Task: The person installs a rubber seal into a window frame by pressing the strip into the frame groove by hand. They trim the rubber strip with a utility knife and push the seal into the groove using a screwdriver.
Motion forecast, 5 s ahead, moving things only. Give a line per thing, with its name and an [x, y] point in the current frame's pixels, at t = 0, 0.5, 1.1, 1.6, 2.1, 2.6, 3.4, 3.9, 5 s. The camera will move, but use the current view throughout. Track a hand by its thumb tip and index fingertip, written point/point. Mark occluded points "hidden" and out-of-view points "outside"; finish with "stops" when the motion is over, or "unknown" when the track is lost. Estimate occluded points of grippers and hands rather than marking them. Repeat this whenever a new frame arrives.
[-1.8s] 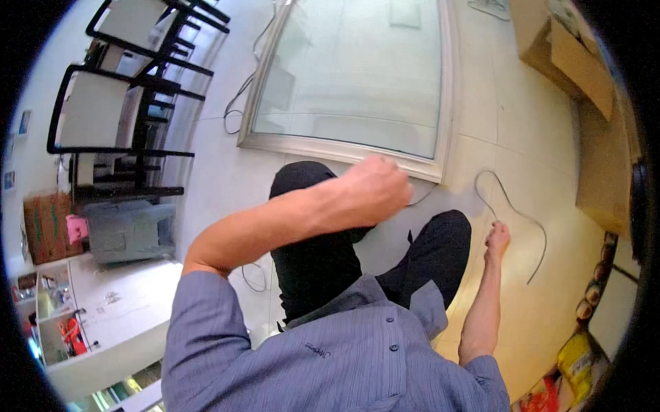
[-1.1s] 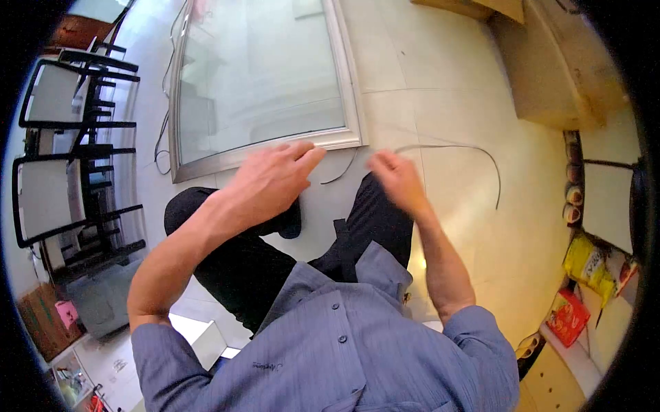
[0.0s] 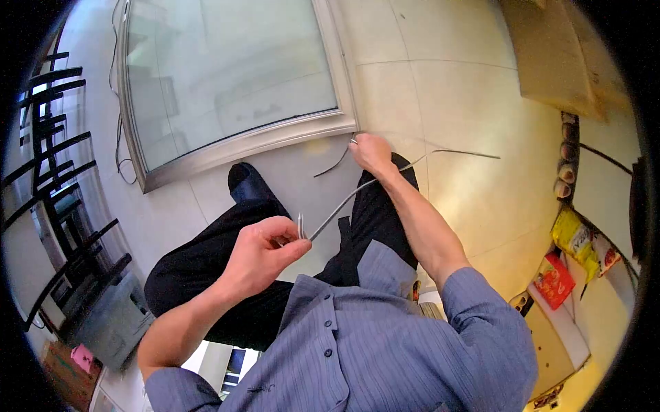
long gray seal strip: [397, 171] [390, 170] [353, 251] [390, 214] [344, 233] [313, 253] [209, 290] [195, 294] hidden
short gray seal strip: [336, 164] [326, 185] [295, 198] [276, 188] hidden hidden hidden hidden hidden
left hand: [305, 246]/[297, 247] [293, 228]/[295, 230] [247, 180]/[250, 179] [224, 176]/[228, 163] [272, 195]/[271, 176] [340, 317]/[346, 261] [258, 293]/[250, 238] [210, 306]/[211, 310] [246, 274]/[245, 271]
right hand: [351, 143]/[361, 145] [327, 173]/[330, 177] [369, 208]/[372, 216] [430, 186]/[431, 183] [437, 183]/[435, 199] [325, 226]/[330, 237] [541, 169]/[513, 132] [392, 201]/[385, 193] [356, 173]/[360, 172]

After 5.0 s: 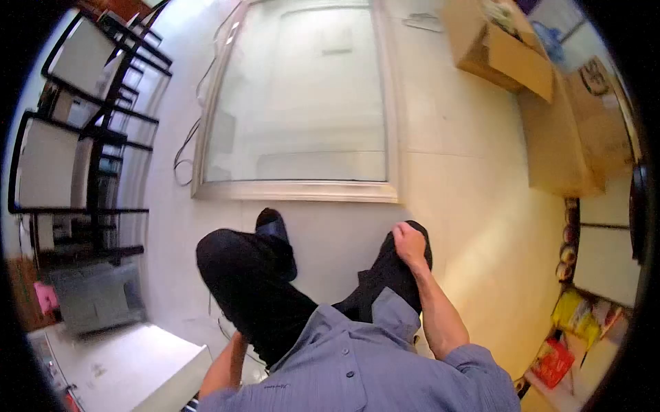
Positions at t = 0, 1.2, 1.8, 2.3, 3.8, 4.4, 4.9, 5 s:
long black rubber seal: [192, 132] [208, 127] [211, 67] [204, 52] outside outside hidden outside
left hand: [267, 301]/[265, 300] [154, 129]/[157, 128] [193, 91]/[196, 91] [157, 80]/[161, 87] outside unknown
right hand: [396, 227]/[398, 229] [365, 224]/[372, 227] [388, 226]/[386, 231] [324, 321]/[331, 320] [584, 52]/[587, 71] unknown

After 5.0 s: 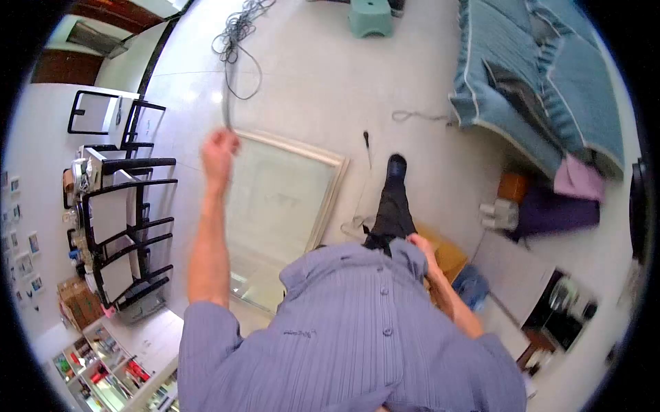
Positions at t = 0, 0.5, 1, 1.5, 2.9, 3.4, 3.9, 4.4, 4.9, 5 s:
long black rubber seal: [229, 67] [273, 62] [251, 63] [269, 102] [298, 154] [286, 148] [304, 136] [319, 129] [316, 116] [324, 114]
left hand: [231, 134]/[235, 138] [356, 139]/[348, 139] [346, 97]/[342, 97] [373, 97]/[369, 100] [422, 198]/[424, 198] [327, 157]/[326, 159] [311, 160]/[312, 160] [310, 189]/[309, 187] [333, 141]/[333, 141] [326, 151]/[326, 151]
right hand: [405, 245]/[407, 245] [457, 162]/[455, 166] [424, 59]/[421, 62] [397, 26]/[396, 29] [408, 93]/[416, 89] [350, 103]/[353, 102] [339, 150]/[341, 152] [346, 59]/[345, 55] [331, 119]/[328, 120] [331, 78]/[330, 80]

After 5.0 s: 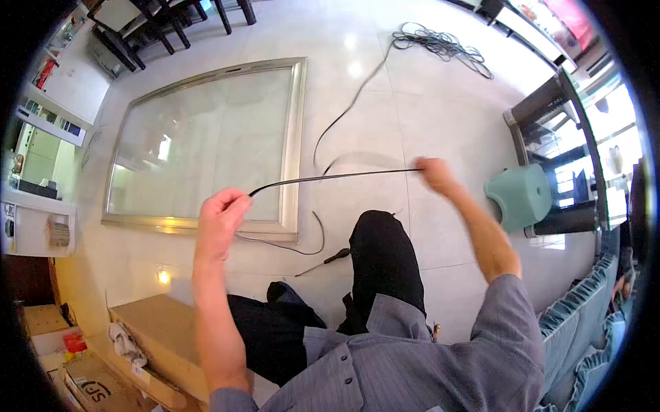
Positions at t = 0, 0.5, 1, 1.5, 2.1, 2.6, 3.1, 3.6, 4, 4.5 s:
long black rubber seal: [345, 174] [456, 209] [407, 206] [365, 218] [382, 224] [367, 225] [378, 217] stops
left hand: [250, 202]/[252, 203] [330, 233]/[325, 230] [283, 244]/[281, 249] [307, 239]/[304, 243] [297, 249]/[298, 252] [299, 252]/[302, 250] [298, 253]/[301, 250] [285, 237]/[288, 241] stops
right hand: [420, 168]/[417, 168] [391, 227]/[389, 199] [440, 197]/[441, 202] [348, 204]/[344, 196] [303, 248]/[300, 246] [308, 252]/[313, 255] [303, 252]/[307, 254] [302, 232]/[305, 234] stops

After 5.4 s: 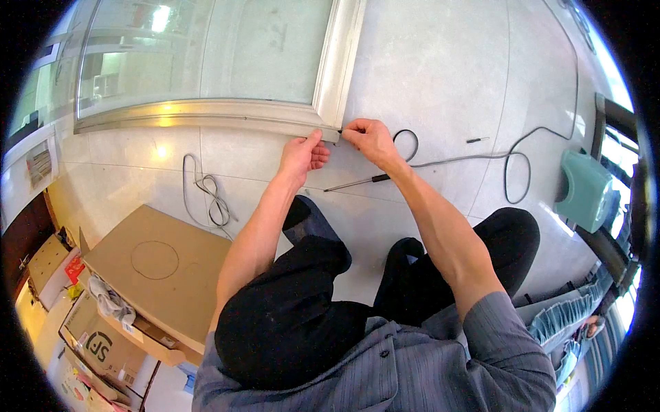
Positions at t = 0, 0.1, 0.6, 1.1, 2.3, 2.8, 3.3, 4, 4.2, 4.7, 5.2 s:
long black rubber seal: [480, 157] [479, 156] [476, 157] [475, 154] [468, 153] [476, 154] [473, 154] [470, 152] [467, 154] [463, 152] [459, 152]
left hand: [319, 130]/[322, 145] [320, 130]/[323, 145] [318, 131]/[321, 144] [317, 131]/[321, 145] [318, 135]/[322, 146] [321, 138]/[324, 147] [312, 125]/[317, 144] [309, 125]/[317, 144] [307, 123]/[316, 144] [302, 122]/[314, 144] [298, 123]/[310, 144]

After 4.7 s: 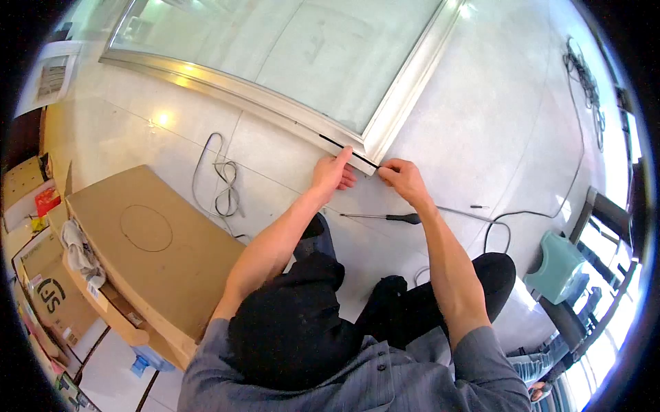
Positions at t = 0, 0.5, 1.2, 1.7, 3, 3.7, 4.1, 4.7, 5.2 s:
left hand: [350, 147]/[350, 170] [347, 147]/[347, 168] [341, 145]/[342, 166] [337, 142]/[338, 163] [318, 129]/[322, 152] [307, 124]/[315, 149] [309, 124]/[315, 149] [308, 124]/[314, 148] [316, 126]/[313, 148]

